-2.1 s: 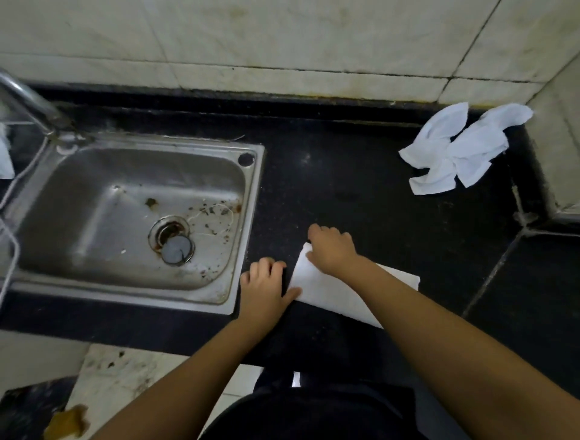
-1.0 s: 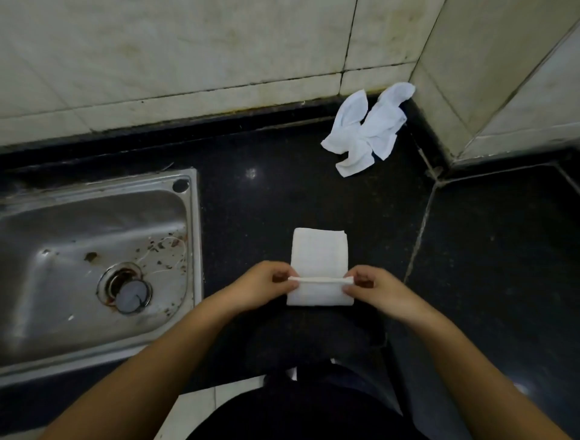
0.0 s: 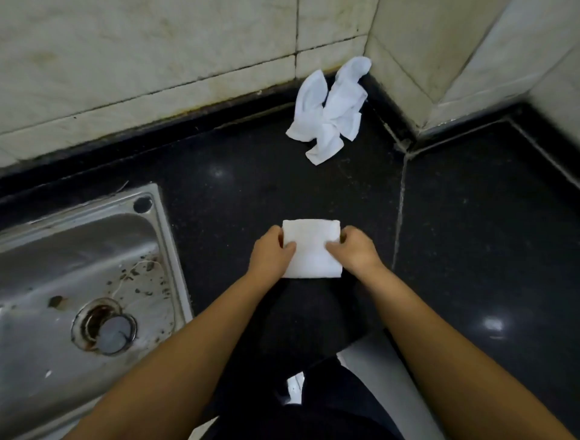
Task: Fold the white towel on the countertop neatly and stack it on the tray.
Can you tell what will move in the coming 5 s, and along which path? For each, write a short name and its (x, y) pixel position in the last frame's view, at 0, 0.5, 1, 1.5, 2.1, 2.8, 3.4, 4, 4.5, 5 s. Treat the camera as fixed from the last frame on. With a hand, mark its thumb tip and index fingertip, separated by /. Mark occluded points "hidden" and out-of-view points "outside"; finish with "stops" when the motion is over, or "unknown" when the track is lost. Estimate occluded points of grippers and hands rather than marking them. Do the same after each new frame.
white towel: (312, 249) outside hidden hidden hidden hidden hidden hidden hidden hidden
left hand: (293, 240)/(286, 242) outside/(478, 408) unknown
right hand: (328, 242)/(334, 240) outside unknown

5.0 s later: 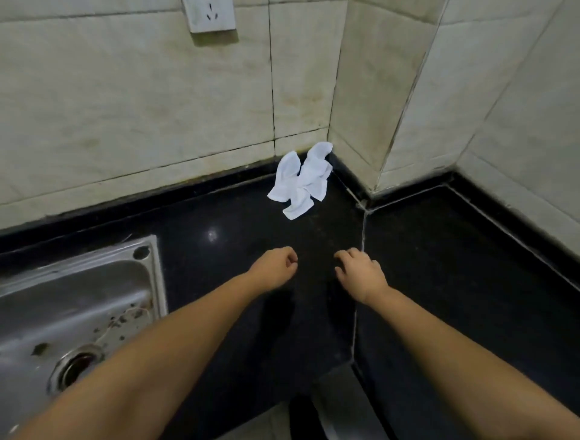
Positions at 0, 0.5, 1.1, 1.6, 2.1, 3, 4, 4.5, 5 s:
white towel: (289, 187) (289, 187) (299, 206) (282, 228) (294, 311) (289, 302) (280, 287) (282, 286) (290, 279)
left hand: (296, 262)/(297, 259) (300, 217)/(292, 208) (284, 173)/(285, 178) (226, 219)/(231, 220) (246, 308)/(247, 311) (247, 302)/(244, 302) (264, 279)/(269, 279) (264, 271)/(251, 268) (273, 277)/(269, 272)
right hand: (336, 265)/(336, 252) (310, 209)/(307, 200) (319, 196)/(317, 196) (338, 208)/(331, 210) (342, 303)/(348, 311) (256, 276)/(256, 275) (298, 280)/(303, 286) (299, 269)/(309, 267) (307, 281)/(308, 280)

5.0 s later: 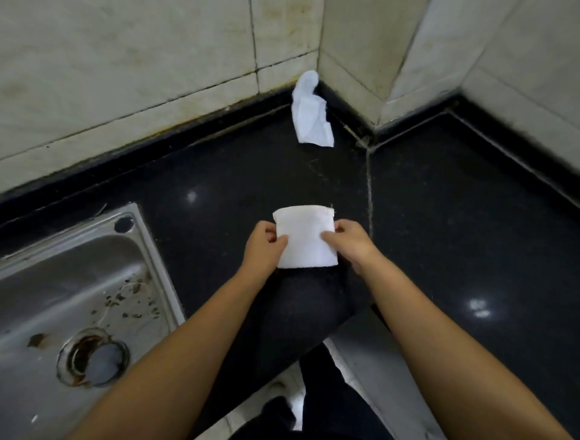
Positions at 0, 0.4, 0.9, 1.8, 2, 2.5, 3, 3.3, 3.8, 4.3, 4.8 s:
white towel: (305, 237) outside hidden hidden hidden hidden hidden hidden hidden hidden hidden
left hand: (285, 235)/(280, 231) (466, 373)/(473, 381) unknown
right hand: (323, 235)/(324, 235) (532, 432)/(522, 411) unknown

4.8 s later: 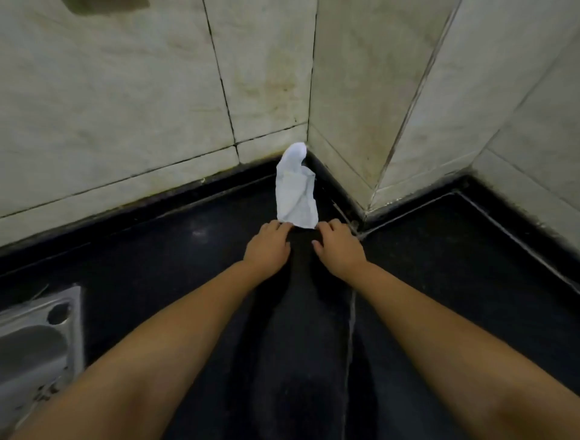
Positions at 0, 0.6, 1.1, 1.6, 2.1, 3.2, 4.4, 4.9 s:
white towel: (295, 189) (307, 214) (412, 267) outside (417, 438) outside outside outside
left hand: (287, 240)/(289, 222) (289, 228)/(282, 227) (329, 233)/(339, 235) outside (348, 387)/(338, 397) (535, 421)/(549, 428) (438, 430)/(419, 397) outside
right hand: (313, 239)/(318, 226) (342, 214)/(341, 216) (548, 232)/(540, 233) outside (490, 409)/(479, 407) outside outside/(506, 436) outside

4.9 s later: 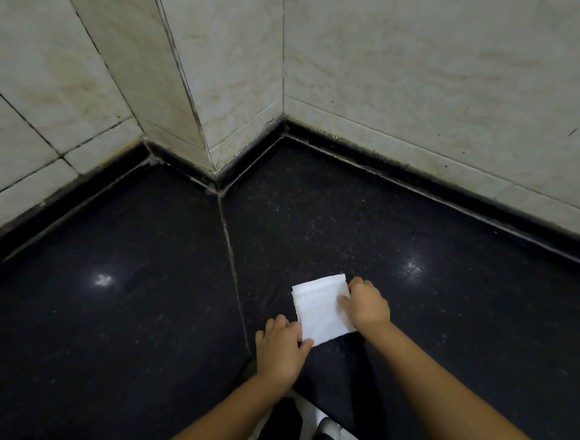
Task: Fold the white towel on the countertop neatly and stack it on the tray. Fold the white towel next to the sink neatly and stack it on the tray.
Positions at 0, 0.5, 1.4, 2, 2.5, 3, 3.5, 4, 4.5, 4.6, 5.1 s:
left hand: (311, 332)/(300, 337) (304, 297)/(299, 299) unknown
right hand: (342, 292)/(351, 289) (338, 294)/(339, 294) unknown

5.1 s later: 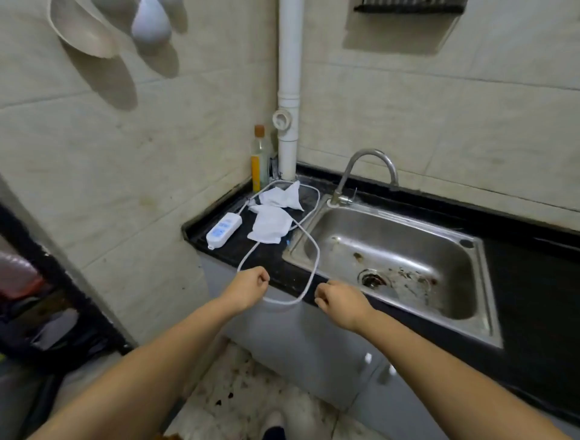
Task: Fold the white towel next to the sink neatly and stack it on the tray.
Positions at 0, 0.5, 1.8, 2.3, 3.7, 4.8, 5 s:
white towel: (269, 224) (269, 224) outside outside outside outside outside
left hand: (263, 282)/(269, 284) (260, 243)/(264, 235) (577, 263)/outside outside outside (577, 331)/(537, 313) (578, 321)/(563, 320)
right hand: (318, 296)/(319, 297) (273, 242)/(273, 237) outside outside outside (559, 309)/(553, 302) outside

